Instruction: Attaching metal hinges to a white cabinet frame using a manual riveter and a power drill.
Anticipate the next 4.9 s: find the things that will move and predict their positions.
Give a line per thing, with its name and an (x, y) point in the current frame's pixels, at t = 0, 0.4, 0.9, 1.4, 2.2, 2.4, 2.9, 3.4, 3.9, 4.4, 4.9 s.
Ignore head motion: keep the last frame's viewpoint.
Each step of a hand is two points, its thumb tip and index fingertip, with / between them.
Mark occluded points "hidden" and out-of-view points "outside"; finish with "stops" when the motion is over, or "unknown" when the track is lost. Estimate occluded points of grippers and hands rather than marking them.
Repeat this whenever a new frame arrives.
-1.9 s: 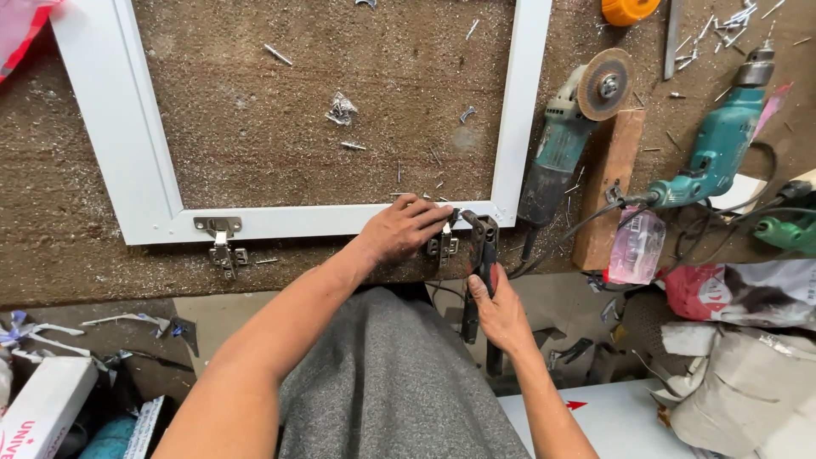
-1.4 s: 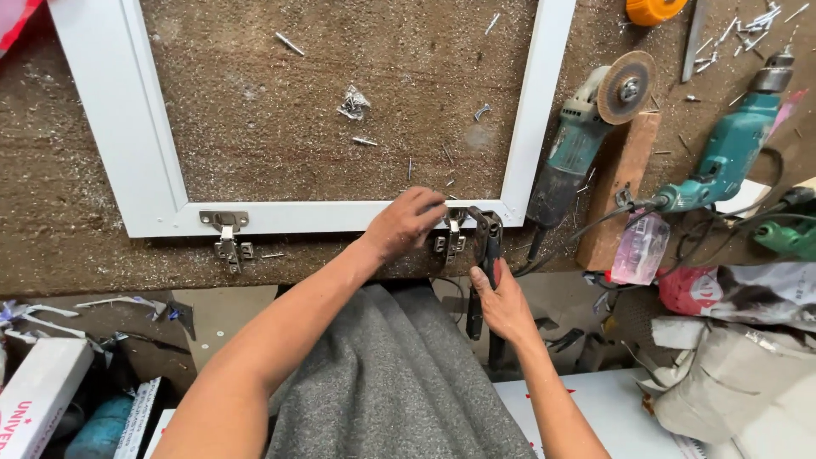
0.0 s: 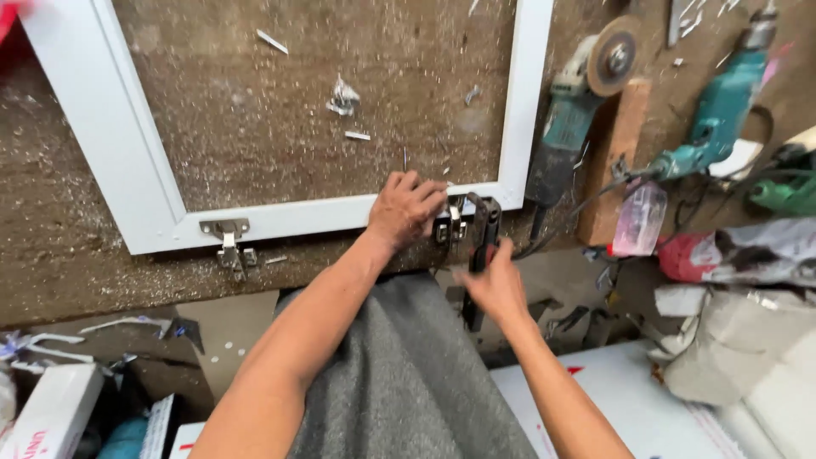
black and red hand riveter: (485, 242) (484, 240) (575, 307) (574, 222) (532, 204) (530, 220) (517, 233) (524, 249) (490, 248) (561, 210) (451, 79)
small silver blind rivet: hidden hidden hidden hidden (563, 126) (564, 141) (553, 165) (508, 184) (478, 118) (451, 59) (427, 6)
left hand: (439, 197)/(437, 198) (443, 196)/(438, 199) (445, 200)/(448, 194) (586, 320)/(575, 261) (556, 290)/(540, 281) (558, 301)/(542, 291) (539, 316)/(523, 303) (484, 304)/(470, 313) (441, 199)/(434, 182) stops
right hand: (457, 274)/(484, 255) (470, 279)/(475, 262) (535, 323)/(543, 323) (603, 251)/(612, 251) (606, 110)/(602, 113) (596, 125)/(594, 130) (519, 254)/(531, 161) (550, 270)/(500, 246) (495, 256)/(483, 241) (539, 220)/(563, 186) (527, 101)/(574, 54)

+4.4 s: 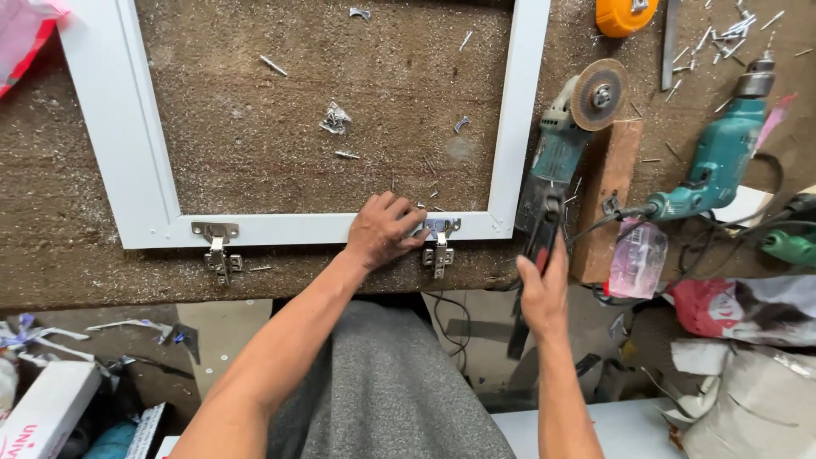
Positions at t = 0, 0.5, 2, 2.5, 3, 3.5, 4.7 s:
black and red hand riveter: (544, 245) (438, 116) stops
teal power drill: (727, 148) (727, 148) (502, 319) (497, 311) (474, 306) (479, 297) (465, 280)
small silver blind rivet: (433, 97) (415, 50) stops
right hand: (520, 254)/(547, 221) (508, 137)/(548, 94) (524, 396)/(550, 323) (528, 389)/(544, 314) (510, 387)/(515, 299) (509, 383)/(519, 287) (510, 361)/(498, 271)

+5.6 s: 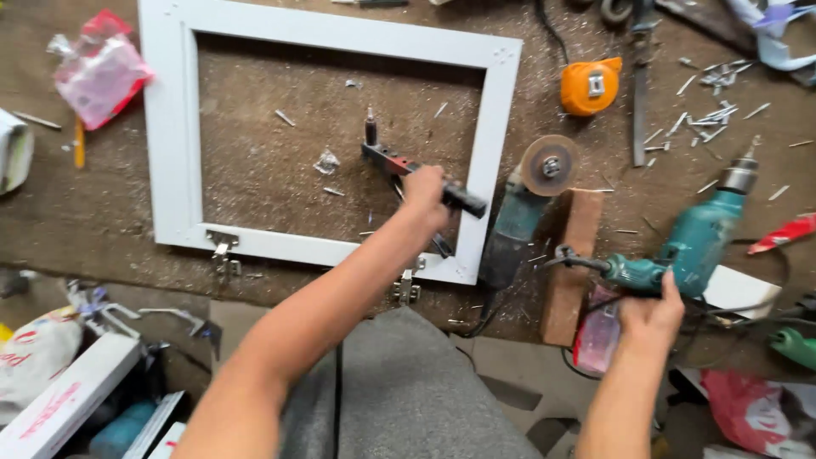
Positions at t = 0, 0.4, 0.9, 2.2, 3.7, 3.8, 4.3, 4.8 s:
black and red hand riveter: (399, 168) (455, 299) (401, 306) (404, 302) (395, 126) (389, 135) stops
teal power drill: (699, 240) (699, 245) (699, 245) (699, 245) (699, 245) (699, 245) (682, 275) (542, 313)
small silver blind rivet: (370, 111) (439, 222) hidden hidden hidden hidden hidden hidden
left hand: (442, 175)/(435, 176) (418, 314)/(413, 345) (372, 325)/(381, 363) (375, 328)/(390, 350) (381, 221)/(364, 193) (384, 236)/(373, 210) (427, 268)/(411, 254) (238, 247)/(220, 231)
right hand: (666, 277)/(669, 268) (481, 332)/(425, 290) (389, 314)/(384, 312) (351, 310)/(371, 319) (647, 319)/(650, 324) (664, 315)/(661, 322) (704, 278)/(676, 258) (499, 127)/(487, 150)

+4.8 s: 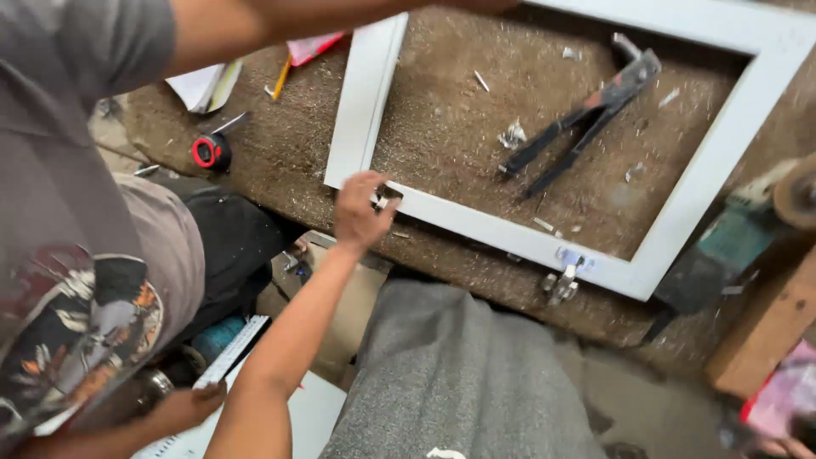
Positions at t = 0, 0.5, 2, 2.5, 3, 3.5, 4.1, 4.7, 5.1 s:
teal power drill: (720, 345) (532, 343) (507, 322) (479, 318) (472, 314) (466, 310) (412, 300) (395, 274) (392, 265)
left hand: (398, 200)/(388, 181) (385, 212)/(365, 200) (373, 183)/(385, 178) (374, 183)/(382, 175) (373, 184)/(381, 176) (372, 186)/(377, 177) (369, 186)/(376, 176) (365, 180)/(372, 171) (363, 184)/(373, 173)
right hand: (812, 120)/(773, 147) (524, 399)/(565, 366) (488, 367)/(548, 330) (450, 358)/(518, 335) (442, 355)/(507, 329) (429, 349)/(498, 332) (377, 351)/(442, 319) (364, 331)/(427, 286) (363, 320)/(420, 273)

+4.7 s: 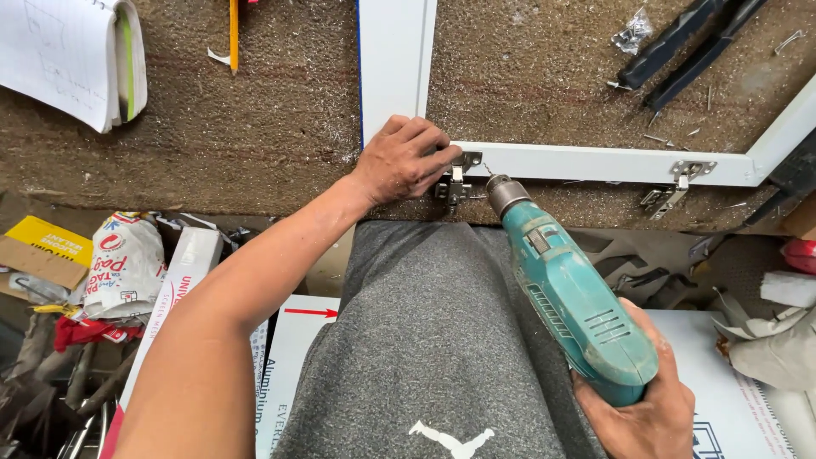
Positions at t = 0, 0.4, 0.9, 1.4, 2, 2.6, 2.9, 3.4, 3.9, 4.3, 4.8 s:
teal power drill: (574, 296) (568, 288) (562, 281) (548, 275) (550, 274) (566, 292) (557, 287) (559, 282) (552, 276) (551, 272) (528, 270)
left hand: (443, 159)/(457, 149) (438, 163)/(456, 149) (436, 164)/(457, 149) (444, 158)/(446, 112) (434, 165)/(464, 148) (434, 167)/(465, 151) (431, 172)/(464, 150) stops
right hand: (578, 378)/(632, 306) (573, 368)/(625, 298) (573, 360)/(616, 288) (577, 371)/(597, 279) (578, 374)/(599, 280) (581, 382)/(623, 307) (573, 378)/(615, 299) (578, 374)/(616, 290) (575, 368)/(609, 288) (578, 371)/(607, 283) (568, 380)/(574, 255)

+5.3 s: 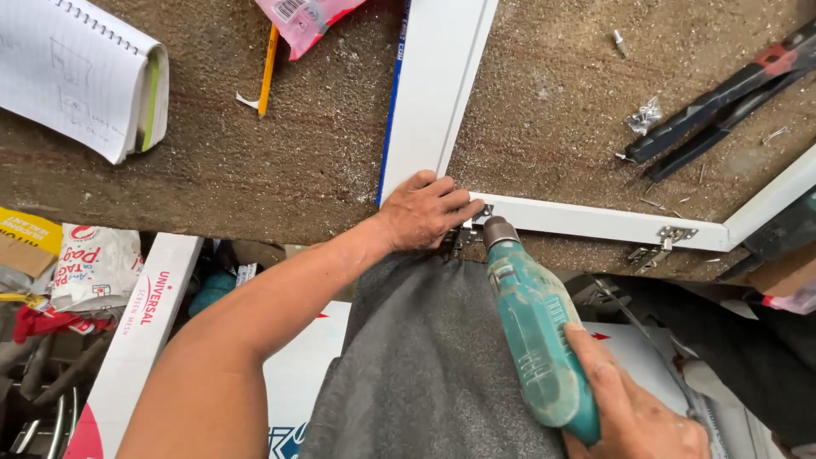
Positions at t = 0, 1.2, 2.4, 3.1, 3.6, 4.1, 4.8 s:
black and red hand riveter: (771, 66) (771, 66) outside (797, 289) (614, 344) (534, 330) (539, 270)
teal power drill: (538, 329) outside outside stops
left hand: (441, 222)/(479, 203) (446, 208)/(486, 203) outside/(803, 267) (792, 355)/(759, 331) (625, 402)/(598, 384) (539, 408)/(516, 394) (447, 219)/(488, 223)
right hand: (560, 432)/(577, 324) (815, 416)/outside outside (724, 232)/(723, 228) (706, 362)/(721, 365) (503, 358)/(518, 310) (533, 291)/(518, 277)

